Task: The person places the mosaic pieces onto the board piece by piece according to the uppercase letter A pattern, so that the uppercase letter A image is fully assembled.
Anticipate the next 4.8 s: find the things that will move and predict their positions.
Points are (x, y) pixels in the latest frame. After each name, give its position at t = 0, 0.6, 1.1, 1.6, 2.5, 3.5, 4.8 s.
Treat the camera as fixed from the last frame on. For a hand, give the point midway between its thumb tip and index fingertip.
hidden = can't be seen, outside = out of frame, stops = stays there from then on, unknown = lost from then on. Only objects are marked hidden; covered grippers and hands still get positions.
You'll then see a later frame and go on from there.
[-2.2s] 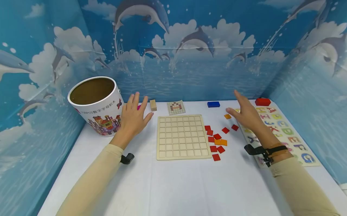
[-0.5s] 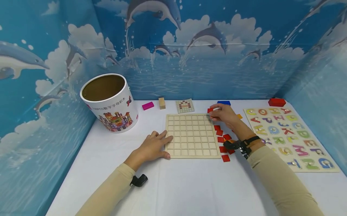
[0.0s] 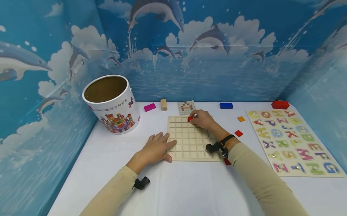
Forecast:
red mosaic tile: (239, 133) (239, 133) (239, 133) (239, 132) (220, 119) (197, 124) (197, 124)
right hand: (195, 119) (216, 112) (243, 131) (243, 133) (226, 119) (213, 118) (227, 129)

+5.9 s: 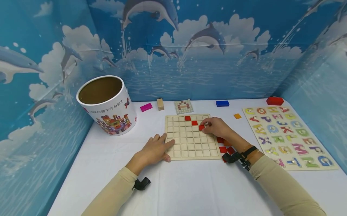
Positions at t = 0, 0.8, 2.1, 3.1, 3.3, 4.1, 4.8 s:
red mosaic tile: hidden (216, 126) (203, 132) stops
red mosaic tile: (226, 137) (226, 137) hidden (225, 137) (225, 137) (223, 133) (204, 139)
right hand: (206, 128) (221, 125) (209, 132) (230, 133) (230, 137) (228, 134) (210, 140)

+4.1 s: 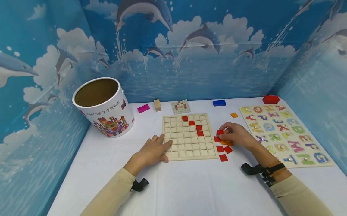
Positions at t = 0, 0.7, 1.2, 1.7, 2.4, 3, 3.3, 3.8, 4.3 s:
red mosaic tile: (220, 132) (201, 138) stops
red mosaic tile: (217, 139) (217, 139) (217, 139) (217, 139) (219, 135) (187, 120) (179, 123) stops
right hand: (225, 133) (207, 139) (208, 137) (224, 136) (222, 134) (193, 119) (184, 123) (188, 118) (227, 141)

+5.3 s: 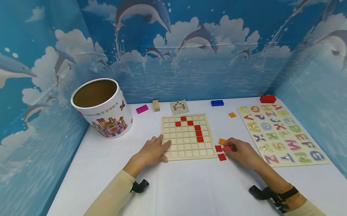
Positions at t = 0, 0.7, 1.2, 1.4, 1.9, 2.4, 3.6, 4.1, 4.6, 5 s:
red mosaic tile: (226, 149) (207, 131) (181, 127) (175, 129) stops
red mosaic tile: (222, 157) (222, 157) (222, 157) (222, 157) (222, 157) (222, 157) (224, 155) (205, 129) (173, 134) (173, 135)
right hand: (230, 149) (213, 131) (187, 128) (179, 129) (178, 130) (204, 126) (228, 155) (210, 130) (179, 136) (182, 133)

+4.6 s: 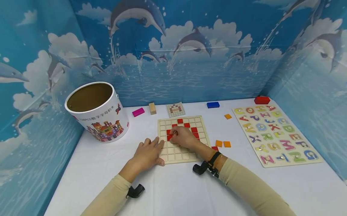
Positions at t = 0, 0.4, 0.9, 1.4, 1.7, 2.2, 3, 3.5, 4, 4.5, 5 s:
red mosaic tile: (215, 148) (215, 148) (215, 148) (216, 150) (216, 150) (219, 146) (199, 132) (174, 141) (170, 143) stops
right hand: (176, 138) (179, 136) (218, 142) (220, 150) (220, 151) (223, 148) (204, 132) (179, 142) (177, 144) (186, 138) (191, 128)

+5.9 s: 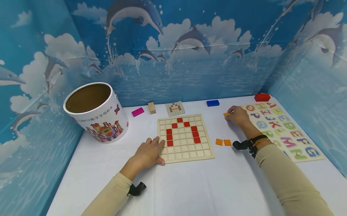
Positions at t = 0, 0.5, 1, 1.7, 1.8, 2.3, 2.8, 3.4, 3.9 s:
orange mosaic tile: (227, 115) (227, 112) (214, 110) (177, 134) stops
right hand: (232, 115) (231, 113) (219, 109) (182, 135) (182, 136) (188, 130) (227, 134) (231, 145) (231, 140)

